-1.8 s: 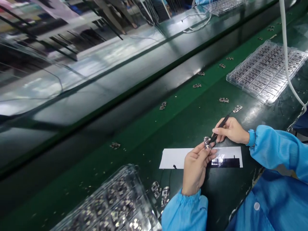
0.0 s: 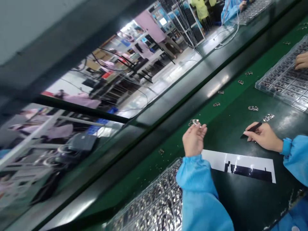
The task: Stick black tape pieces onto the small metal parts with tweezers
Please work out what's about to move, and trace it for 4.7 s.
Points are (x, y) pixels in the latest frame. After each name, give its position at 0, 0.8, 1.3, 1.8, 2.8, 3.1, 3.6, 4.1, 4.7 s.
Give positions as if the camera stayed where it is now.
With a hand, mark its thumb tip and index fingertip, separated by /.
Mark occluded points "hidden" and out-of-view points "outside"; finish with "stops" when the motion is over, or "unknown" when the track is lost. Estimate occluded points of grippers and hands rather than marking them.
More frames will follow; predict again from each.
black tweezers: (252, 130) (242, 127) (263, 120) (277, 150) (274, 151) (273, 151) (273, 151) (278, 125) (253, 144)
right hand: (243, 132)/(246, 132) (234, 131)/(238, 130) (252, 127)/(254, 126) (267, 155)/(272, 153) (266, 157)/(270, 154) (265, 157)/(269, 154) (266, 158)/(269, 155) (270, 126)/(272, 127) (244, 147)/(249, 146)

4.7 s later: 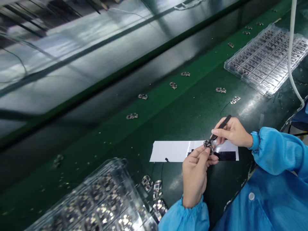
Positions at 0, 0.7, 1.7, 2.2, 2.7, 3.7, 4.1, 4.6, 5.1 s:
black tweezers: (219, 129) (220, 136) (223, 124) (228, 126) (233, 128) (244, 136) (247, 125) (227, 137) (227, 139)
small metal part: (208, 146) (209, 151) (97, 137) hidden hidden hidden hidden hidden hidden
small metal part: hidden hidden hidden hidden (225, 188) (226, 167) (227, 160) (217, 156) (217, 155)
left hand: (211, 148)/(212, 146) (208, 148)/(211, 153) (81, 135)/(75, 136) unknown
right hand: (209, 134)/(215, 132) (211, 142)/(214, 139) (217, 129)/(217, 130) unknown

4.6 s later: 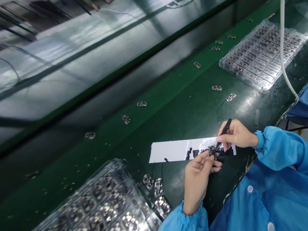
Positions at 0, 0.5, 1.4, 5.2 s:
black tweezers: (223, 133) (223, 136) (225, 140) (249, 105)
right hand: (214, 143)/(219, 137) (214, 148)/(219, 141) (217, 148)/(219, 146) (235, 113)/(238, 115)

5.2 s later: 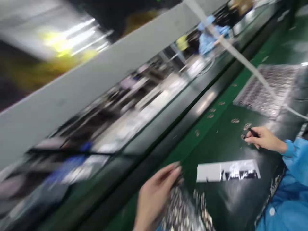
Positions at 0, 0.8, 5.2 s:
black tweezers: (253, 133) (192, 221) hidden
right hand: (244, 141)/(247, 141) outside (196, 132)/(199, 131)

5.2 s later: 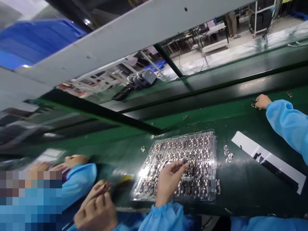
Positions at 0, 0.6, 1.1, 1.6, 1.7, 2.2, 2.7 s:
black tweezers: hidden (203, 142) (188, 151) (207, 128) (231, 129) outside outside
white backing strip with black tape pieces: (269, 161) (269, 161) (269, 161) (269, 161) (269, 161) (269, 161) (274, 151)
left hand: (188, 164)/(183, 164) (171, 162)/(167, 163) (158, 164)/(152, 170) (173, 148)/(172, 146) (190, 151)/(187, 150) (272, 183)/(275, 180) (261, 170)/(259, 158)
right hand: (253, 105)/(255, 105) (205, 150)/(207, 149) (191, 158)/(191, 156) (204, 134)/(210, 140) (220, 128)/(229, 136) outside/(306, 158) outside

